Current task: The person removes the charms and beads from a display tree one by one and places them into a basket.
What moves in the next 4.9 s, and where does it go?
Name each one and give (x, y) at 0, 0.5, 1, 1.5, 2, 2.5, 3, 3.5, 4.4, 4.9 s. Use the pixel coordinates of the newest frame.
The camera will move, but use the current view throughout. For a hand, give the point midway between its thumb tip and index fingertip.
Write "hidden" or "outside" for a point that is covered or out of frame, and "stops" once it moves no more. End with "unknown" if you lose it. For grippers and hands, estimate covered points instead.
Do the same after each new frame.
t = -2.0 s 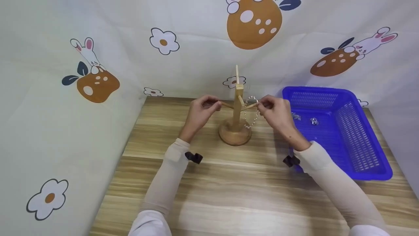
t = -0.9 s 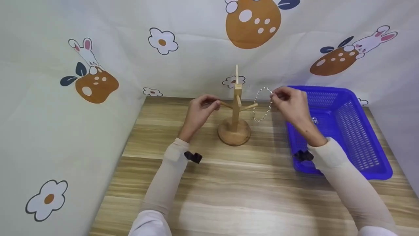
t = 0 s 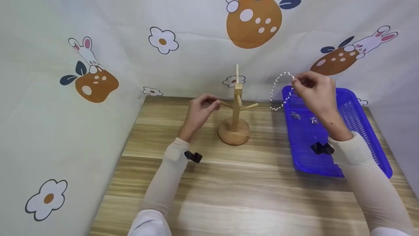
white beaded bracelet: (282, 91) (294, 86) (311, 79) (327, 73) (325, 80) (312, 94) (302, 101) (299, 102) (309, 113) (310, 118)
right hand: (291, 82) (306, 75) (326, 68) (347, 60) (340, 69) (324, 84) (311, 93) (308, 98) (325, 111) (328, 118)

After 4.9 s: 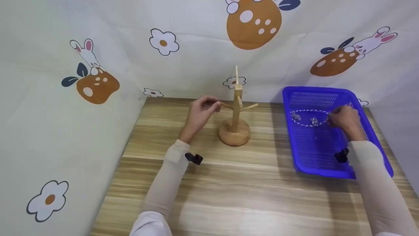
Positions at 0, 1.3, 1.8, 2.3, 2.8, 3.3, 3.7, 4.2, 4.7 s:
left hand: (218, 104) (218, 104) (218, 104) (216, 103) (216, 102) (218, 96) (224, 93) (225, 93) (215, 93)
right hand: (329, 119) (299, 98) (261, 101) (254, 106) (253, 109) (250, 118) (242, 123) (239, 123) (245, 101)

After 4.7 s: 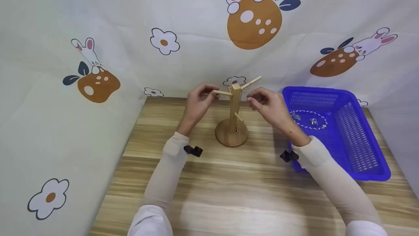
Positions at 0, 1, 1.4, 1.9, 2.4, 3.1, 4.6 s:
thin chain pendant necklace: (239, 110) (239, 110) (238, 110) (245, 104) (254, 103) (263, 99) (323, 84)
right hand: (245, 100) (238, 93) (241, 91) (249, 85) (259, 78) (269, 74) (337, 57)

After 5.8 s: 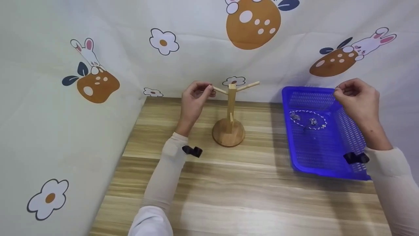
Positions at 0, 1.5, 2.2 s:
thin chain pendant necklace: (319, 111) (302, 132) (302, 134)
right hand: (335, 91) (305, 126) (301, 131)

